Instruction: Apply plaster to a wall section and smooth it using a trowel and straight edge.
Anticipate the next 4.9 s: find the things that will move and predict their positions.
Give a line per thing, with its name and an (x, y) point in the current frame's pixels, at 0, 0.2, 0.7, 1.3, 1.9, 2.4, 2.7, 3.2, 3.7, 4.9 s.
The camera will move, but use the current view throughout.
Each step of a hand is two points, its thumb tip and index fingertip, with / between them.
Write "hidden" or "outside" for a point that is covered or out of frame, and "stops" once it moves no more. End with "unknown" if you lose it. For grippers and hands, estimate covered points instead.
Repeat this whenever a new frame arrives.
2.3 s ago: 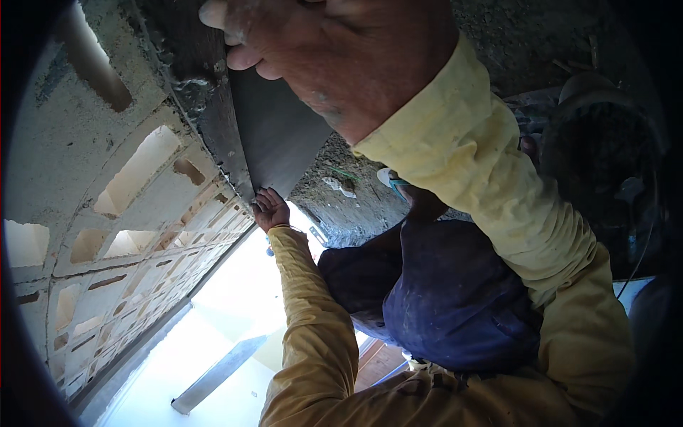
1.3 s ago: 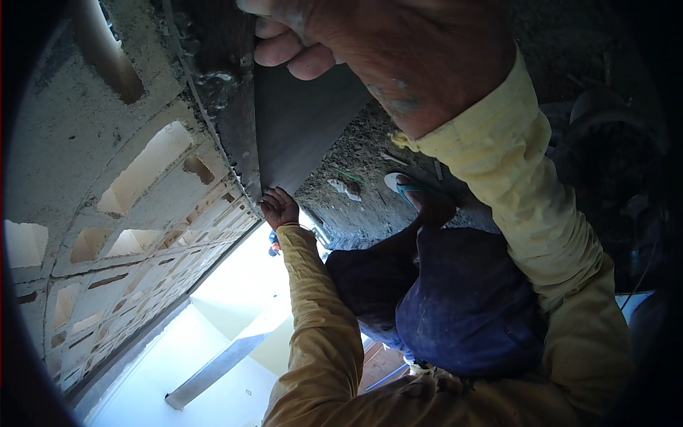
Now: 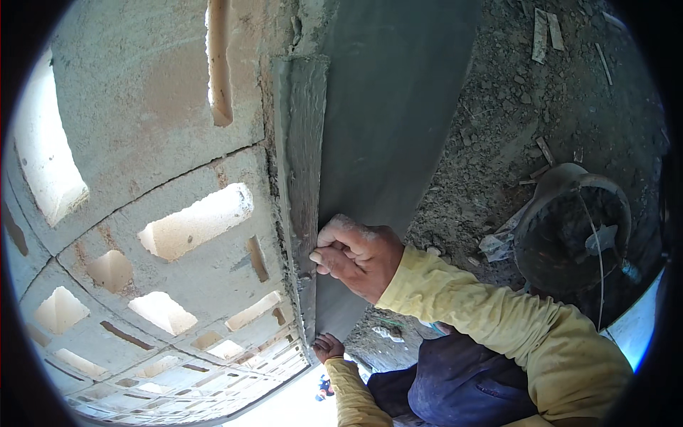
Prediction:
long mortar-coated straight edge: (304, 230) (298, 230) (265, 247) (288, 256) (297, 245) (257, 246) (253, 247) (313, 220) (319, 247) (313, 265)
left hand: (312, 340)/(318, 348) (313, 341)/(317, 349) (310, 342)/(317, 351) (310, 345)/(313, 345) (309, 344)/(313, 341) (307, 344)/(311, 344) (307, 342)/(311, 344) (310, 342)/(313, 336) (323, 315)/(332, 306) (308, 311)/(319, 282)
right hand: (320, 254)/(326, 248) (318, 254)/(326, 248) (314, 257)/(324, 253) (315, 260)/(323, 253) (318, 255)/(325, 249) (315, 255)/(325, 249) (315, 256)/(325, 252) (319, 243)/(328, 241) (322, 227)/(332, 218) (554, 257)/(569, 226)

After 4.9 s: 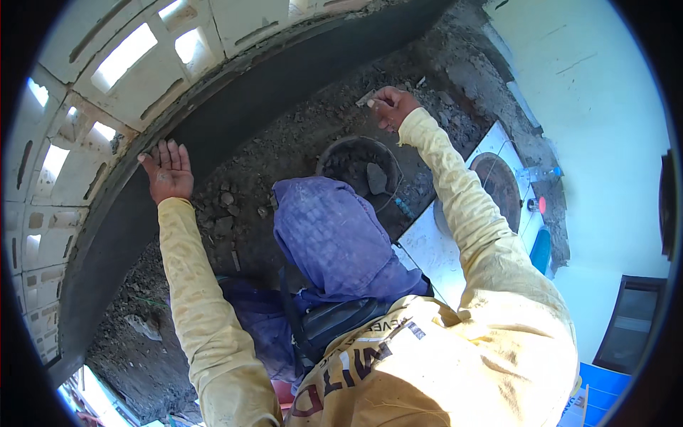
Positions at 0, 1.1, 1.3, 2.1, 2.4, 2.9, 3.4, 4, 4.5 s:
long mortar-coated straight edge: (184, 109) (171, 120) (170, 121) (172, 125) (174, 121) (201, 102) (197, 101) (195, 106) (194, 106)
steel trowel with teal handle: (378, 180) (418, 159) (388, 159) (342, 180) (351, 168) (355, 87) (333, 40) (338, 34) (341, 33)
left hand: (139, 155)/(156, 143) (135, 160)/(149, 158) (137, 160)/(151, 158) (138, 156)/(155, 154) (138, 158)/(156, 149) (140, 155)/(170, 131) stops
right hand: (370, 106)/(373, 107) (432, 185)/(439, 182) (411, 187)/(409, 190) (349, 187)/(348, 195) (366, 191)/(359, 197) (377, 129)/(378, 126) (369, 65)/(373, 51) (388, 41)/(378, 27) (388, 34)/(374, 19)

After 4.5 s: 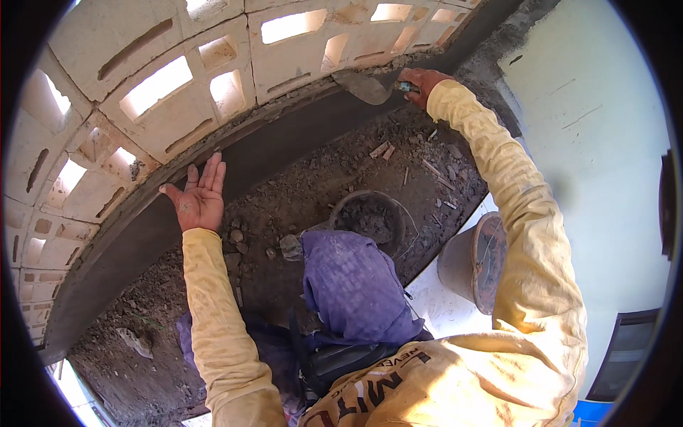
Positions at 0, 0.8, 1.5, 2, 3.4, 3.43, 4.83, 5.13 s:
steel trowel with teal handle: (368, 90) (374, 99) (374, 233) (345, 228) (355, 89) (354, 89) (368, 95) (371, 98)
right hand: (411, 94)/(400, 77) (412, 117)/(410, 101) (397, 245)/(399, 236) (358, 241)/(363, 242) (355, 124)/(370, 114) (354, 124)/(369, 113) (400, 106)/(403, 91) (407, 108)/(405, 89)

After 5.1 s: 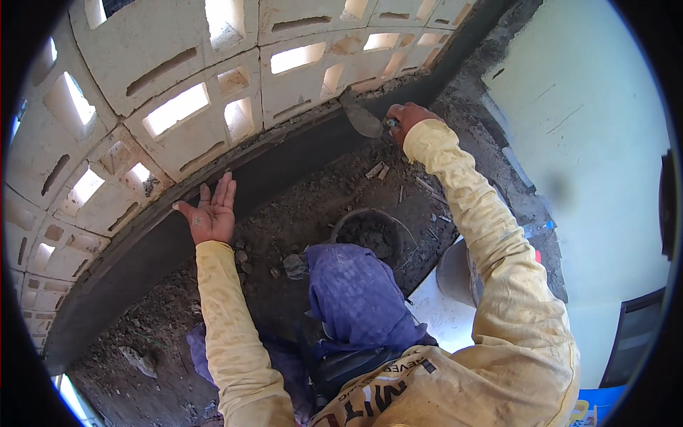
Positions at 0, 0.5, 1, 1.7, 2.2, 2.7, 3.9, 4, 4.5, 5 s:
steel trowel with teal handle: (365, 122) (361, 107) (329, 143) (356, 114) (374, 126) (354, 114) (346, 251) (343, 252) (346, 246) (369, 212)
right hand: (398, 129)/(395, 112) (386, 111)/(392, 101) (364, 136)/(363, 125) (365, 148)/(375, 134) (397, 150)/(403, 137) (376, 122)/(382, 113) (365, 258)/(369, 256) (362, 258)/(365, 257) (360, 259)/(361, 263) (384, 236)/(381, 234)

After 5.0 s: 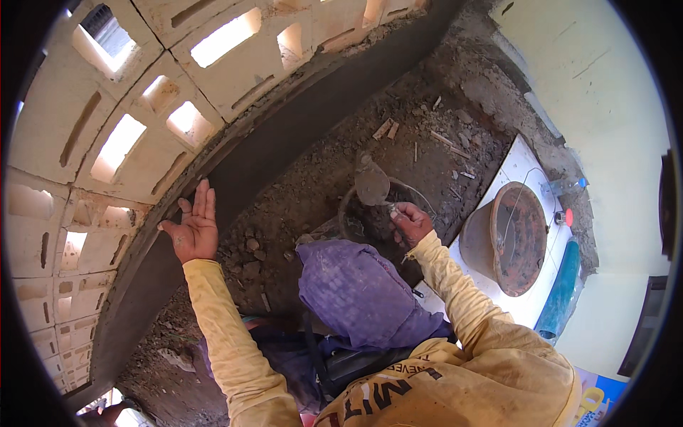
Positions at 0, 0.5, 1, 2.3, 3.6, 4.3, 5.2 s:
steel trowel with teal handle: (372, 186) (302, 100) (299, 102) (303, 107) (270, 129) (258, 136) (284, 111)
left hand: (157, 220)/(183, 199) (161, 219)/(186, 197) (161, 219)/(187, 196) (161, 219)/(191, 186) stops
right hand: (392, 213)/(390, 209) (321, 139)/(331, 123) (323, 137)/(329, 120) (356, 105)/(342, 85) (311, 134)/(315, 114) (318, 128)/(300, 106) (336, 95)/(321, 84)

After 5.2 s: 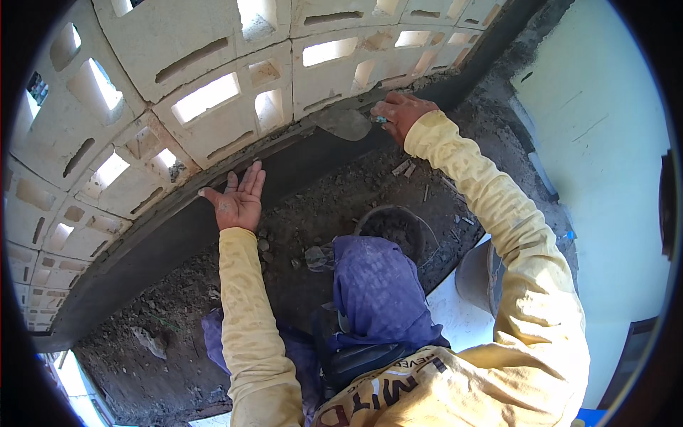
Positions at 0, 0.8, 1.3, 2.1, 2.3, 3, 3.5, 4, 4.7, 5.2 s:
steel trowel with teal handle: (347, 125) (413, 115) (375, 131) (313, 154) (333, 134) (336, 126) (392, 104) (395, 119) (350, 119) (350, 117)
right hand: (392, 124)/(381, 112) (448, 137)/(447, 124) (375, 164)/(379, 158) (352, 170)/(348, 153) (384, 137)/(374, 122) (383, 117)/(368, 107) (431, 99)/(419, 89) (438, 121)/(428, 108) (393, 110)/(379, 99) (392, 112)/(381, 101)

